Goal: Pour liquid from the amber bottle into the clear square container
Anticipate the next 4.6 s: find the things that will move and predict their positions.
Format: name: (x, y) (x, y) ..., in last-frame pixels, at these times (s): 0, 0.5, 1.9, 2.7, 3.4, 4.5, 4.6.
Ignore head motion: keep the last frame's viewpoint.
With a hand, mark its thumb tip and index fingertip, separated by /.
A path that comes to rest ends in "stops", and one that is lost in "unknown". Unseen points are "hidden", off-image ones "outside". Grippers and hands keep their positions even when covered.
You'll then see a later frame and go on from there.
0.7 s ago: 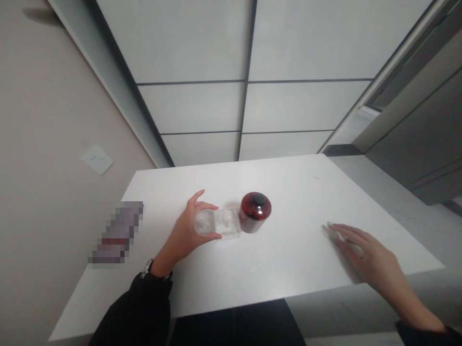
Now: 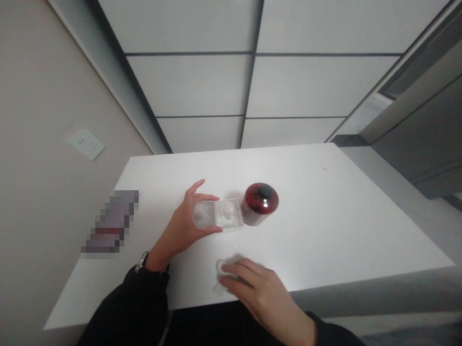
crumpled white tissue: (224, 270) (273, 170) (259, 152) (245, 239) (260, 257) (349, 205) (349, 205)
clear square two-part container: (218, 215) (220, 216) (213, 218) (213, 242) (213, 242) (213, 199) (213, 199)
small white pump cap with tube: (201, 214) (201, 214) (201, 214) (193, 246) (192, 246) (198, 195) (197, 195)
left hand: (222, 229)/(206, 185) (220, 234)/(213, 199) (212, 232)/(206, 200) (214, 257)/(202, 213) (213, 257)/(199, 209) (216, 208)/(201, 172) (217, 208)/(200, 170)
right hand: (231, 287)/(220, 280) (277, 172)/(276, 173) (264, 154)/(266, 156) (248, 239)/(244, 221) (255, 260)/(248, 257) (255, 221)/(272, 179) (251, 215)/(266, 176)

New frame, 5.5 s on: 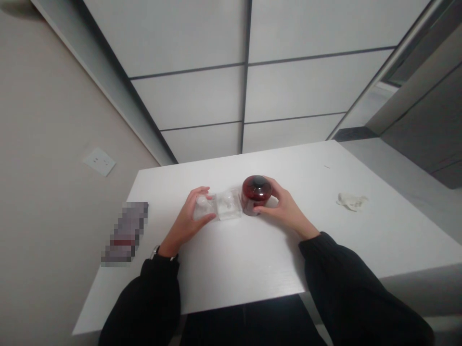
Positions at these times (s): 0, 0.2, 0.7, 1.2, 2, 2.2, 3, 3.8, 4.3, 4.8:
small white pump cap with tube: (202, 201) (202, 200) (202, 200) (202, 200) (202, 200) (202, 200) (202, 200) (199, 201) (191, 181) (192, 185)
left hand: (215, 212)/(211, 200) (215, 212)/(208, 199) (216, 216)/(205, 197) (216, 216)/(207, 197) (216, 216)/(206, 197) (217, 216)/(205, 196) (216, 216)/(204, 195) (205, 203)/(204, 196) (198, 189)/(190, 174) (198, 190)/(188, 172)

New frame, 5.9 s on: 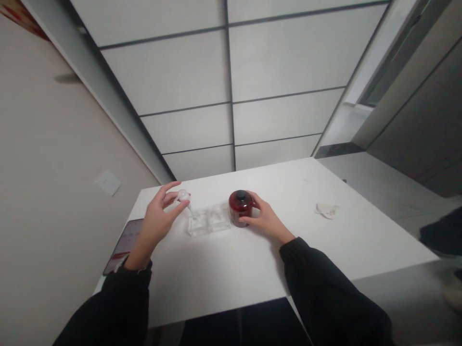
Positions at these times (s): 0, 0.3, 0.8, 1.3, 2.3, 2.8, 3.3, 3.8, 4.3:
small white pump cap with tube: (183, 196) (178, 194) (191, 188) (201, 197) hidden hidden hidden hidden hidden
left hand: (188, 201)/(179, 185) (182, 194)/(174, 181) (198, 187)/(196, 184) (206, 194)/(203, 189) (218, 214)/(219, 208) (213, 215)/(220, 199) (215, 213)/(222, 191) (221, 213)/(221, 204) (216, 214)/(226, 200)

